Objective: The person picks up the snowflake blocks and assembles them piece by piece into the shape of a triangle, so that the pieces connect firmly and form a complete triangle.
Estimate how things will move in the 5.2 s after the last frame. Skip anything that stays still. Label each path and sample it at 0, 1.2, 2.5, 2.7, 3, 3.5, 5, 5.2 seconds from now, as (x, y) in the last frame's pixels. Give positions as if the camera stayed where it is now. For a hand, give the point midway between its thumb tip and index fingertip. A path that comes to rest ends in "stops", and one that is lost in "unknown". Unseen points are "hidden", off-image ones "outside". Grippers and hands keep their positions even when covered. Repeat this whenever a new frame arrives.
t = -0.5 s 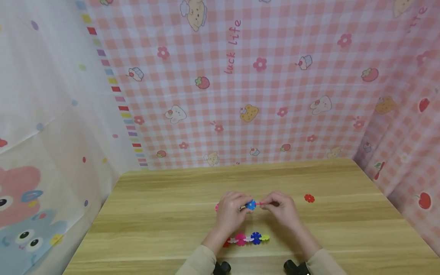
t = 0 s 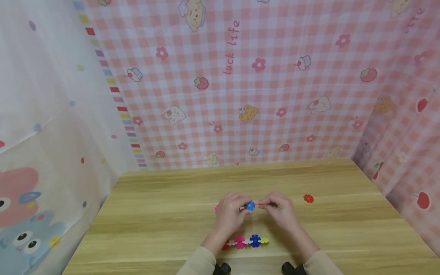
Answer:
red snowflake block: (309, 199) hidden (308, 200) (308, 202) (304, 204) (278, 204) (262, 199) (259, 199)
right hand: (257, 202) (283, 193) (302, 197) (301, 199) (296, 201) (274, 199) (260, 194) (258, 195)

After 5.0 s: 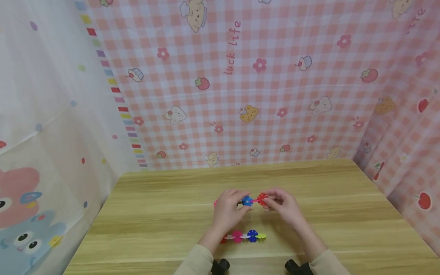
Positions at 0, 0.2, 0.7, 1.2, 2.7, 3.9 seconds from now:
multicolored snowflake block chain: (239, 219) (236, 221) (233, 220) (229, 219) (232, 219) (239, 223)
red snowflake block: (263, 199) (260, 200) (253, 197) (245, 196) stops
left hand: (250, 197) (253, 196) (247, 194) (240, 192) (241, 189) (241, 188)
right hand: (260, 194) (259, 195) (257, 207) (254, 220) (241, 201) (242, 200)

